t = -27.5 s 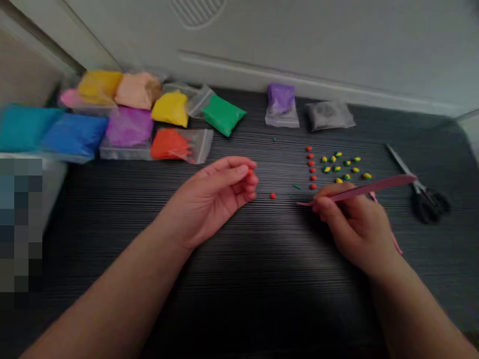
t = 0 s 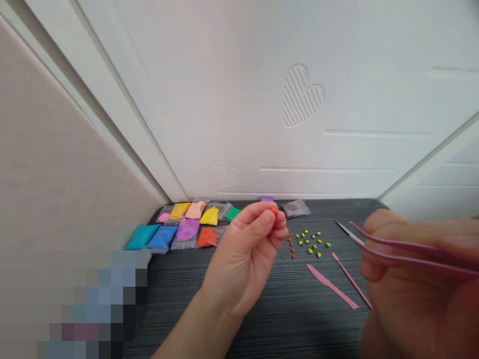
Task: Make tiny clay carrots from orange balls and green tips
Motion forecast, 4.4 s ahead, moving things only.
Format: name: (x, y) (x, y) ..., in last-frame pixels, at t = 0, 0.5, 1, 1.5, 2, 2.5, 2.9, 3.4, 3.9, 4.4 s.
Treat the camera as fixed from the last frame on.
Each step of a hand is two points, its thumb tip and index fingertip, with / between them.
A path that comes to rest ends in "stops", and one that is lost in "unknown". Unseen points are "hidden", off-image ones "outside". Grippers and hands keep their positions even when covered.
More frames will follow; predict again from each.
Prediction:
pink tweezers: hidden (419, 247) (411, 265) (397, 265) (395, 265) stops
tiny orange clay carrot: (275, 212) (294, 220) (289, 241) stops
left hand: (272, 212)/(272, 204) (293, 222)/(293, 217) (288, 245)/(288, 241) (287, 243)/(287, 242) (284, 244)/(284, 241) (286, 243)/(285, 242) (285, 242)/(285, 239) (284, 244)/(283, 243) stops

